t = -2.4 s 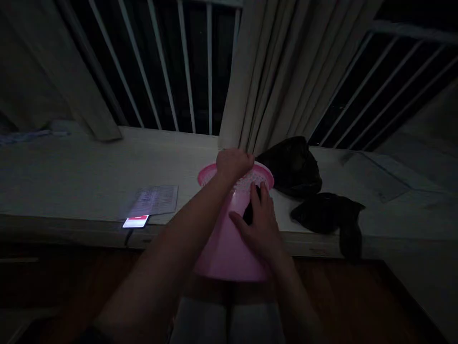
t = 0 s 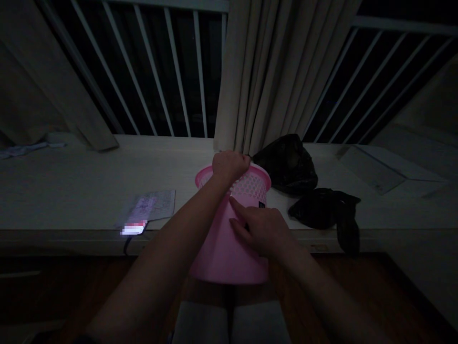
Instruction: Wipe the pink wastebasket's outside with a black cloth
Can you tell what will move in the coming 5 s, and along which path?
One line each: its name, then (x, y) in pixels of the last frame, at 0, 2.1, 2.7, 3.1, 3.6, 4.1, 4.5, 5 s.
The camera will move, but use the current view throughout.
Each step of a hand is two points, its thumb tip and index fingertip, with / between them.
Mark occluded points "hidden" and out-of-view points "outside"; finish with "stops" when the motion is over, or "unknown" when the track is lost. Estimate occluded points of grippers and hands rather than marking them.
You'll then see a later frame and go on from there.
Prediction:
black cloth: (244, 225) hidden (242, 242) (231, 240) (233, 223) (237, 218) (232, 221) (231, 222)

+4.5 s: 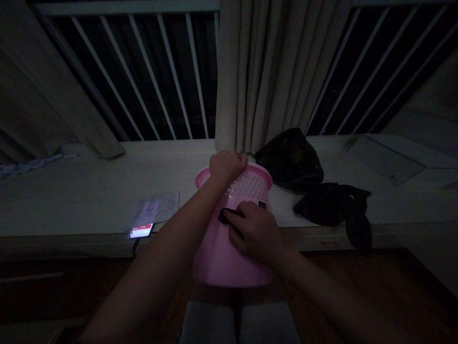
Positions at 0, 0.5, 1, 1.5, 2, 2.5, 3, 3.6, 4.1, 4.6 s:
black cloth: (231, 221) (230, 222) (232, 216) (231, 236) (238, 237) (241, 234) (233, 230) (232, 217) (233, 235) (247, 232)
right hand: (234, 215)/(228, 208) (233, 218)/(226, 209) (233, 218)/(228, 211) (233, 233)/(226, 225) (239, 248)/(233, 235) (247, 237)/(238, 231) (236, 236)/(224, 217) (222, 239)/(217, 210) (239, 230)/(232, 205) (258, 211)/(261, 208)

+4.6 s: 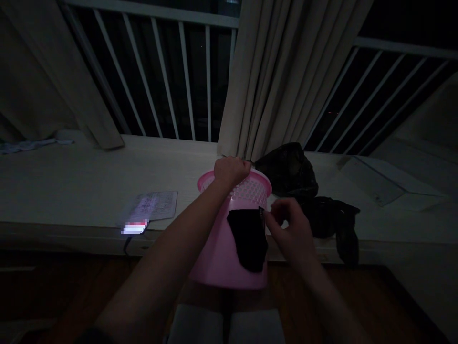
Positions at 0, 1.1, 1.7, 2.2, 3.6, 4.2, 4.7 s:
black cloth: (248, 237) (226, 238) (219, 250) (226, 223) (227, 234) (231, 226) (250, 237)
right hand: (260, 217)/(263, 215) (226, 218)/(233, 227) (218, 223)/(226, 226) (224, 210)/(229, 217) (235, 209)/(239, 220) (235, 209)/(241, 221) (252, 219)/(261, 233)

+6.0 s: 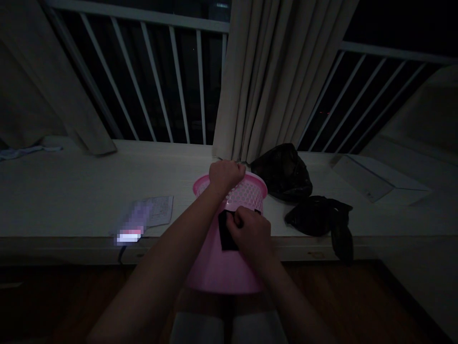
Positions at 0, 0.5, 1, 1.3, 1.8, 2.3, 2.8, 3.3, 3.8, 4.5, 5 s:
black cloth: (227, 232) (233, 221) (232, 219) (232, 218) (230, 222) (227, 229) (229, 226) (229, 231) stops
left hand: (240, 163)/(232, 169) (239, 163)/(232, 168) (238, 163)/(231, 168) (237, 162)/(229, 168) (235, 162)/(228, 167) (234, 162)/(227, 167) (233, 162)/(226, 168) (249, 168)/(228, 172) (248, 176)/(228, 171) (248, 165)/(228, 173) (249, 167)/(236, 175)

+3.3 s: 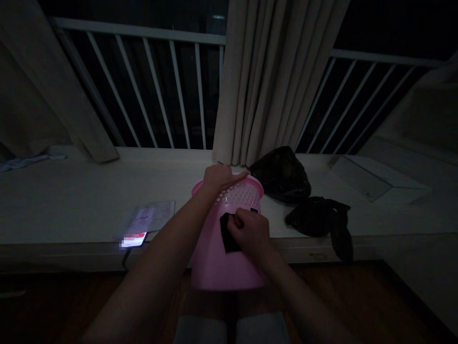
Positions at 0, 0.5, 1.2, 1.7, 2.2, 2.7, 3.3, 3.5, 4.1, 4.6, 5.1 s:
left hand: (247, 172)/(227, 176) (247, 180)/(227, 176) (246, 169)/(228, 177) (248, 171)/(235, 179) (244, 172)/(235, 188) (244, 171)/(233, 189) (247, 173)/(237, 190) (247, 173)/(236, 190) (247, 173)/(236, 193) (244, 178)/(234, 193) (244, 178)/(238, 189)

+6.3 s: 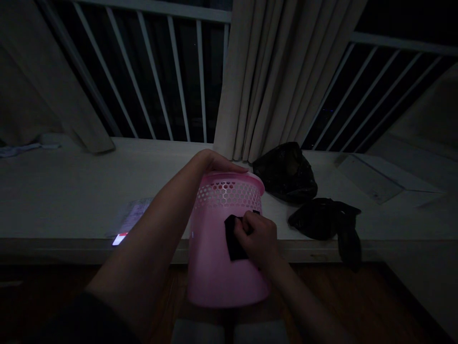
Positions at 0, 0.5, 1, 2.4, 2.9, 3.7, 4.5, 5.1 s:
right hand: (239, 219)/(246, 234) (239, 219)/(247, 233) (239, 218)/(248, 233) (228, 220)/(232, 231) (230, 221)/(235, 231) stops

